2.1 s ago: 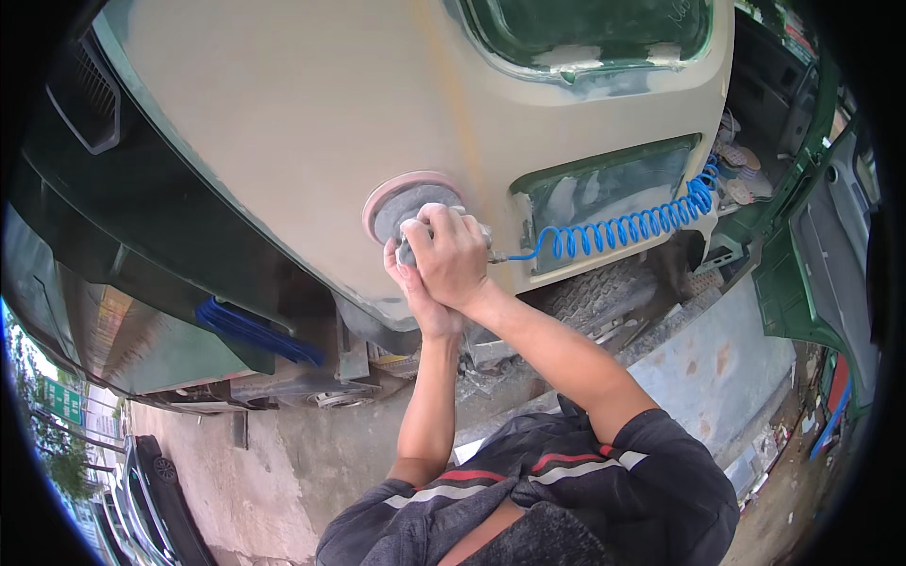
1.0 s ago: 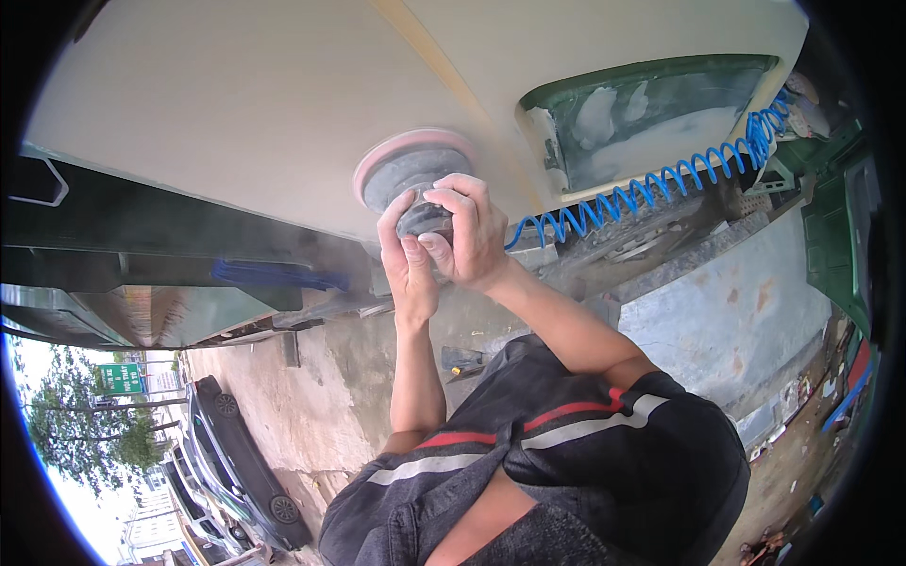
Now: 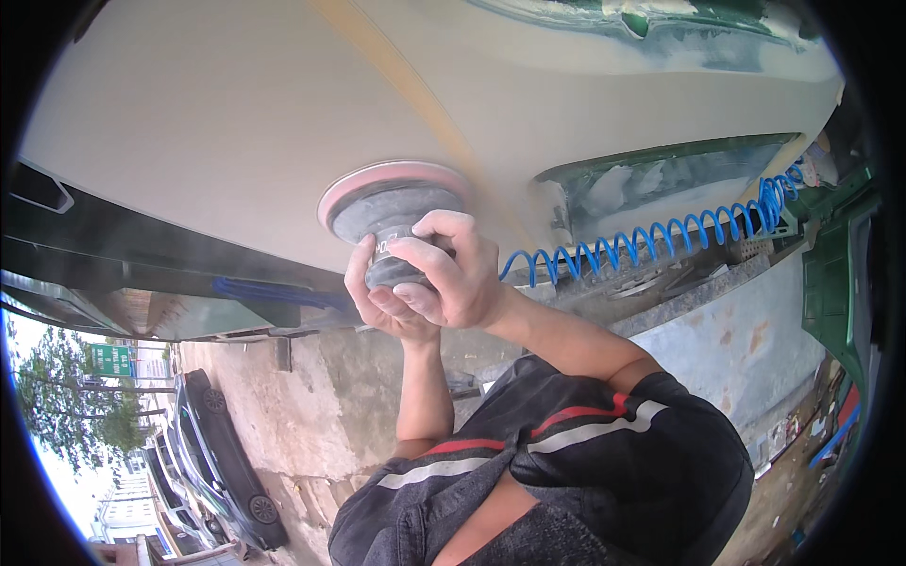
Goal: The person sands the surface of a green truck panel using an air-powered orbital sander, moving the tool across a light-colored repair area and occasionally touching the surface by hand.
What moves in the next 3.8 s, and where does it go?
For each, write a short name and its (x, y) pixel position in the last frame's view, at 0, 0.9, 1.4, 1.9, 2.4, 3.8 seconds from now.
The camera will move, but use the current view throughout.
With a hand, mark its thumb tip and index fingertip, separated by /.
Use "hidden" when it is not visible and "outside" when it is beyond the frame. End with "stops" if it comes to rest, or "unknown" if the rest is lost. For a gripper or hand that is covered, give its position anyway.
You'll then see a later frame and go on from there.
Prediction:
gray air-powered orbital sander with pink pad: (396, 226) (294, 154) (164, 77) hidden (204, 112) (423, 220)
left hand: (392, 299)/(367, 239) (246, 239)/(282, 164) (109, 151)/(166, 92) unknown
right hand: (393, 293)/(398, 244) (290, 226)/(293, 159) (144, 128)/(162, 68) unknown

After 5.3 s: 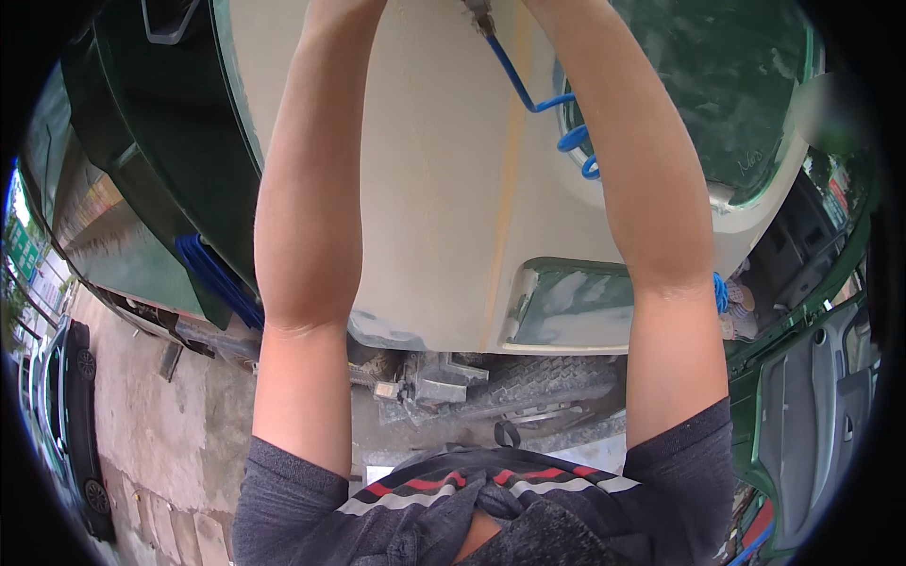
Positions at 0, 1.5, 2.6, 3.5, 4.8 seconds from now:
gray air-powered orbital sander with pink pad: (476, 8) (469, 85) (385, 249) (451, 246) (322, 180)

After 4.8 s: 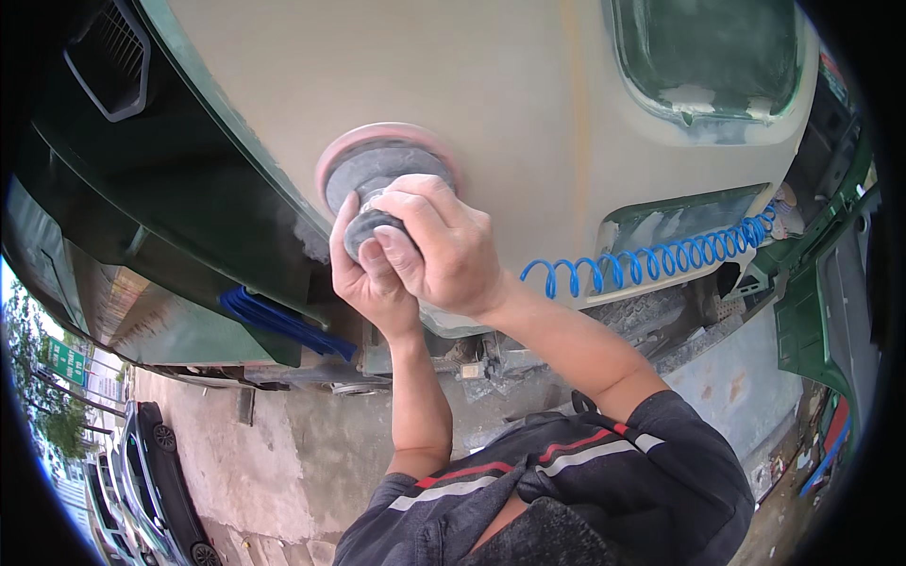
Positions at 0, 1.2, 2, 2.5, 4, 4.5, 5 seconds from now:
gray air-powered orbital sander with pink pad: (382, 191) (456, 89) (342, 85) outside (415, 40) (397, 99) (378, 58)
left hand: (368, 239)/(350, 197) (495, 107)/(450, 73) (315, 102)/(332, 91) outside (288, 168)/(262, 162) (342, 212)/(317, 201) (331, 200)/(350, 211)
right hand: (380, 229)/(385, 204) (512, 75)/(498, 67) (333, 85)/(343, 85) outside (470, 73)/(409, 5) (406, 111)/(383, 59) (392, 72)/(372, 32)

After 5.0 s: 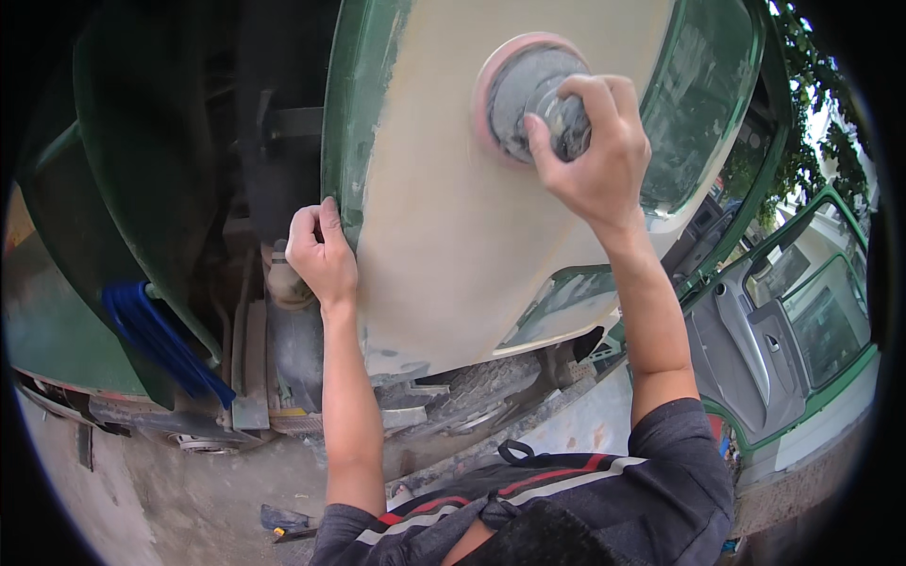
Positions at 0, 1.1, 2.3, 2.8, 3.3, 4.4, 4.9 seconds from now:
gray air-powered orbital sander with pink pad: (542, 103) (488, 146) hidden hidden hidden hidden (525, 444)
right hand: (537, 117)/(562, 89) (479, 183)/(493, 139) (571, 443)/(572, 429) (563, 468)/(563, 457) (555, 457)/(561, 439) (528, 463)/(533, 456) (526, 453)/(525, 438)

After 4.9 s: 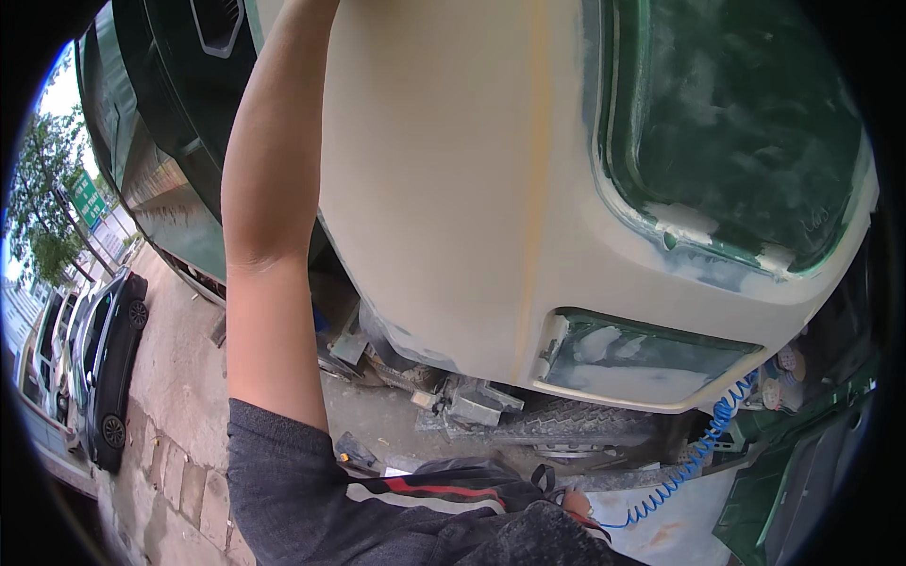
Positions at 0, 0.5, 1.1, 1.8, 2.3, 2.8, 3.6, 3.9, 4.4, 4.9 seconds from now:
gray air-powered orbital sander with pink pad: (563, 498) (565, 477) (582, 488) (574, 480) (579, 475) (594, 480) (617, 487) (635, 502) (629, 512) (608, 506)
right hand: (556, 507)/(569, 492) (571, 493)/(575, 473) (574, 501)/(585, 483) (566, 491)/(576, 478) (577, 486)/(586, 473) (588, 502)/(601, 495) (611, 494)/(619, 476) (629, 507)/(638, 494) (621, 521)/(635, 505) (609, 505)/(614, 492)

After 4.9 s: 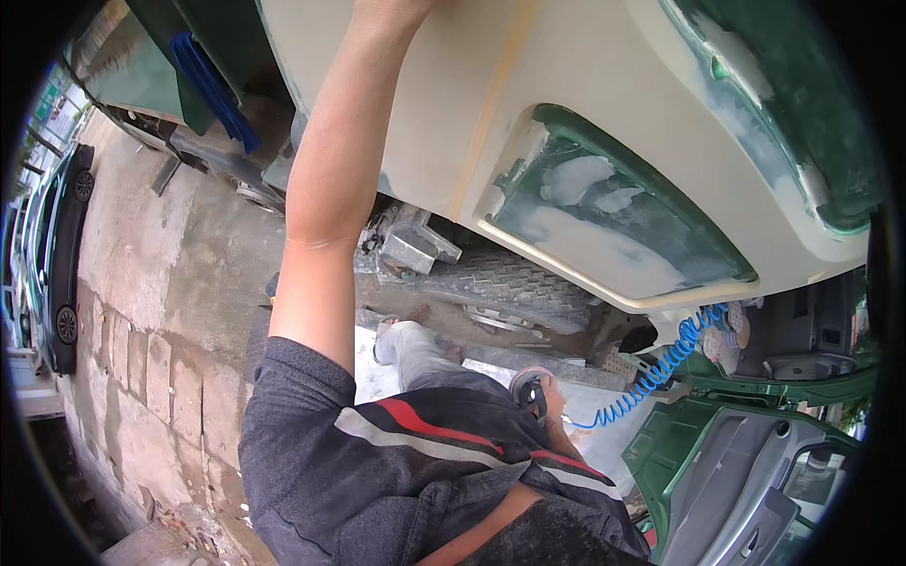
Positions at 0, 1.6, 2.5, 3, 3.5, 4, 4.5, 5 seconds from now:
gray air-powered orbital sander with pink pad: (532, 393) (519, 383) hidden hidden hidden (454, 305) hidden hidden
right hand: (533, 392)/(540, 379) (522, 379)/(524, 371) (510, 378)/(520, 360) (505, 364)/(514, 343) (498, 360)/(508, 340) (458, 353)/(473, 328) unknown

